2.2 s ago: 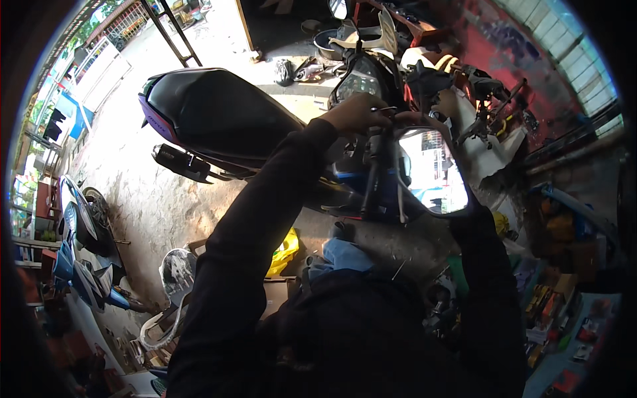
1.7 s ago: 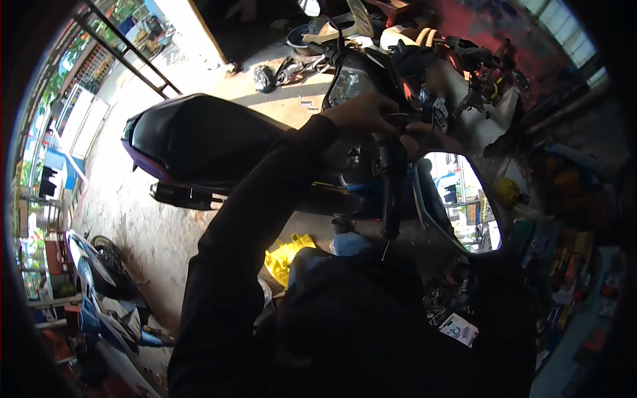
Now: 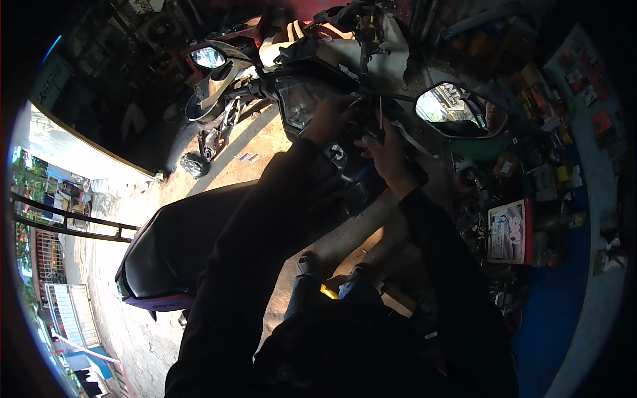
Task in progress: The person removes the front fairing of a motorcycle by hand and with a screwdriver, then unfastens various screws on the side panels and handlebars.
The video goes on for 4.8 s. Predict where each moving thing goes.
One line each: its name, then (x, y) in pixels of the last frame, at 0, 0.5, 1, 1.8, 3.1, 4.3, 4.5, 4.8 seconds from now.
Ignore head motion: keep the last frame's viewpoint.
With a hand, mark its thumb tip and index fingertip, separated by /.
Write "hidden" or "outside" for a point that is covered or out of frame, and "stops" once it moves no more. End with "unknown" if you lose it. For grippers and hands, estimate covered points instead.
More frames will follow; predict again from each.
green-handled screwdriver: (381, 127) (361, 163) (349, 157) (343, 161) (330, 163) (339, 165) stops
silver L-shaped hex key: (353, 101) (332, 136) (334, 149) (336, 151) (318, 159) (324, 159) (322, 158) (326, 163)
black scooter handlebar assembly with mirrors: (311, 99) (311, 99) (311, 99) (326, 114) (322, 143) stops
left hand: (358, 110)/(359, 103) (341, 133)/(346, 134) (350, 147)/(355, 145) (349, 147)/(354, 149) (331, 159)/(335, 152) (341, 164)/(344, 155) (341, 160)/(342, 156) (342, 159)/(341, 160)
right hand: (366, 138)/(375, 112) (355, 170)/(357, 158) (339, 169)/(344, 151) (406, 162)/(412, 156) (325, 172)/(324, 161) (345, 167)/(342, 163) stops

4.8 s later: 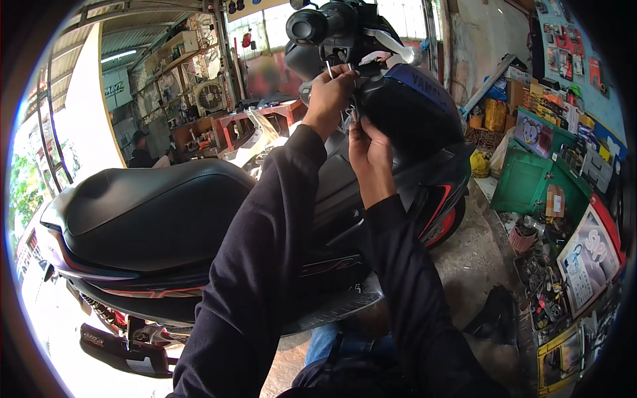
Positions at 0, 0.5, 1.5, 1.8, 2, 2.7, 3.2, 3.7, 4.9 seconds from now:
green-handled screwdriver: (356, 104) (356, 107) (352, 102) (356, 102) (356, 104) hidden hidden (360, 125) (361, 132)
silver L-shaped hex key: (332, 81) (335, 78) (329, 74) (327, 76) (325, 79) (361, 87) stops
left hand: (355, 73)/(354, 74) (353, 72)/(349, 71) (350, 70)/(347, 71) (348, 69)/(347, 67) (338, 63)/(340, 63) (340, 48)/(342, 57) (338, 50)/(338, 54) stops
right hand: (364, 116)/(363, 112) (363, 117)/(362, 113) (361, 117)/(358, 115) (368, 114)/(362, 113) (369, 121)/(362, 120) (370, 130)/(361, 128) (368, 123)/(362, 121) (371, 134)/(362, 134) (372, 143)/(364, 144)

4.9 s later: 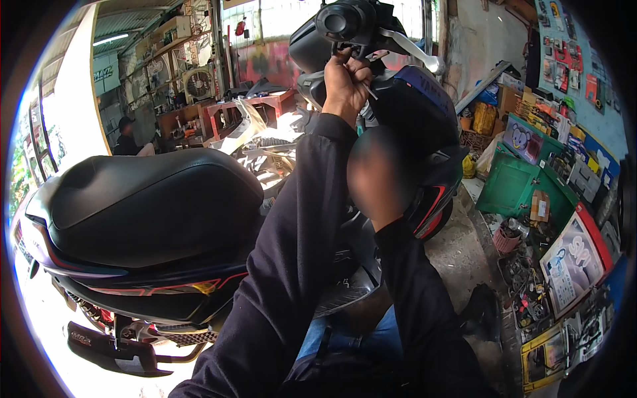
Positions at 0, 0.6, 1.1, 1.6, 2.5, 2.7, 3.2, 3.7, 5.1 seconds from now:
green-handled screwdriver: (361, 129) (359, 131) hidden hidden (354, 262) (350, 274) (347, 281) (355, 282) (355, 275)
silver L-shaped hex key: (362, 85) (361, 86) (353, 81) (352, 79) (325, 273) (323, 287) hidden hidden (338, 269)
left hand: (347, 46)/(345, 53) (339, 42)/(346, 52) (352, 44)/(349, 51) (348, 49)/(351, 53) (336, 268)/(339, 263) (340, 280)/(343, 279) (331, 278)/(336, 282) (343, 281)/(341, 280) (342, 265)/(343, 264)
right hand: (372, 140)/(363, 141) (369, 143)/(361, 142) (369, 143)/(362, 143) (372, 143)/(364, 143) (355, 275)/(353, 271) (358, 285)/(358, 284) (343, 284)/(345, 283) (347, 283)/(345, 284) (346, 283)/(351, 286)

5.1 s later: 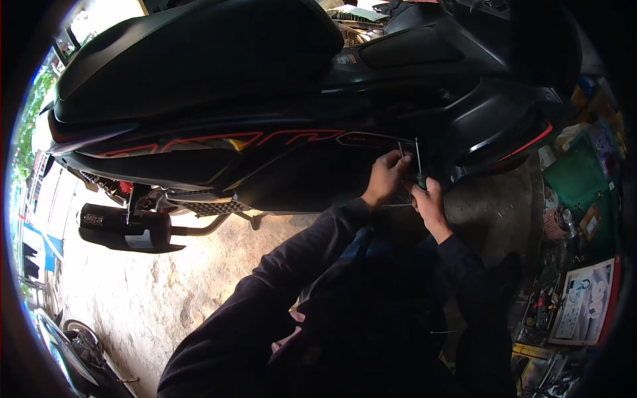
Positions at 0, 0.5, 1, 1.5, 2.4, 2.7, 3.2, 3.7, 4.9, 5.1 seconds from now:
green-handled screwdriver: (420, 175) (423, 174) (483, 125) (571, 38) hidden hidden outside outside outside outside
silver L-shaped hex key: (403, 161) (416, 167) (468, 125) (555, 24) outside outside outside outside hidden hidden
left hand: (409, 158)/(410, 158) (416, 154)/(423, 145) (482, 25)/outside unknown
right hand: (407, 180)/(410, 185) (411, 182)/(412, 182) (462, 126)/(459, 122) (555, 22)/(542, 12) outside outside outside outside outside outside

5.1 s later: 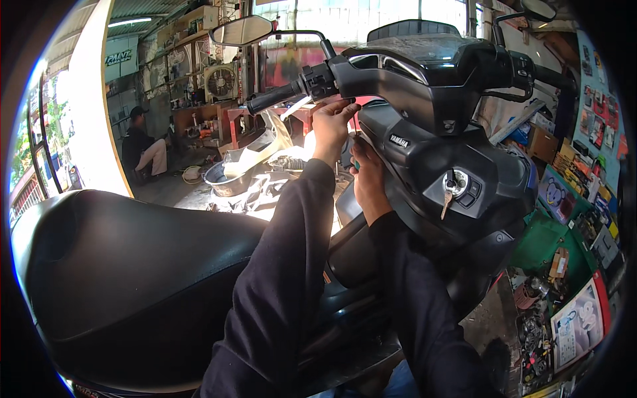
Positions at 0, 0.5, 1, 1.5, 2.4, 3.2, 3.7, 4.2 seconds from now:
green-handled screwdriver: (355, 141) (351, 142) (364, 151) (368, 158) (368, 162) (399, 296) (383, 339) (398, 334)
left hand: (356, 107)/(355, 104) (352, 103)/(354, 105) (349, 101)/(354, 104) (348, 98)/(354, 100) (339, 110)/(349, 115) (383, 292)/(387, 301) (373, 338)/(369, 334) (381, 333)/(380, 327)
right hand: (353, 147)/(353, 139) (354, 143)/(347, 136) (366, 153)/(360, 150) (369, 158)/(363, 155) (369, 169)/(362, 167) (395, 300)/(396, 304) (383, 343)/(386, 340) (387, 338)/(388, 336)

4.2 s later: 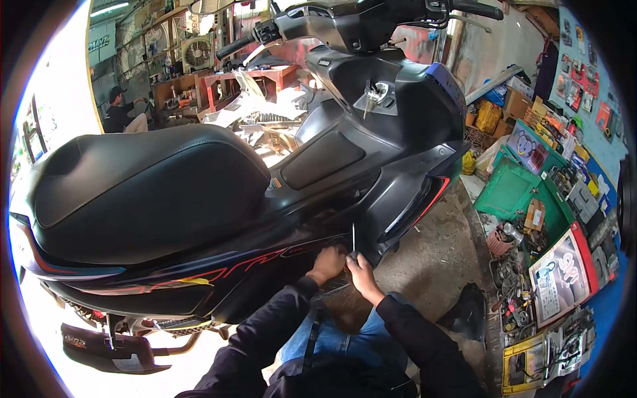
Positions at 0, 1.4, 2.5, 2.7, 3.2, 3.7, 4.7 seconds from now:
green-handled screwdriver: (354, 255) (359, 87) (356, 82) (353, 84) (360, 76) stops
left hand: (339, 255)/(339, 250) (358, 57)/(356, 55) (356, 53)/(354, 57) (356, 50)/(356, 54) (359, 51)/(360, 56) (363, 54)/(360, 61) (357, 56)/(358, 64)
right hand: (344, 258)/(345, 257) (361, 78)/(350, 86) (351, 76)/(356, 87) (354, 68)/(344, 74) (349, 69)/(352, 66) (356, 80)/(359, 75) (355, 82)/(366, 69)

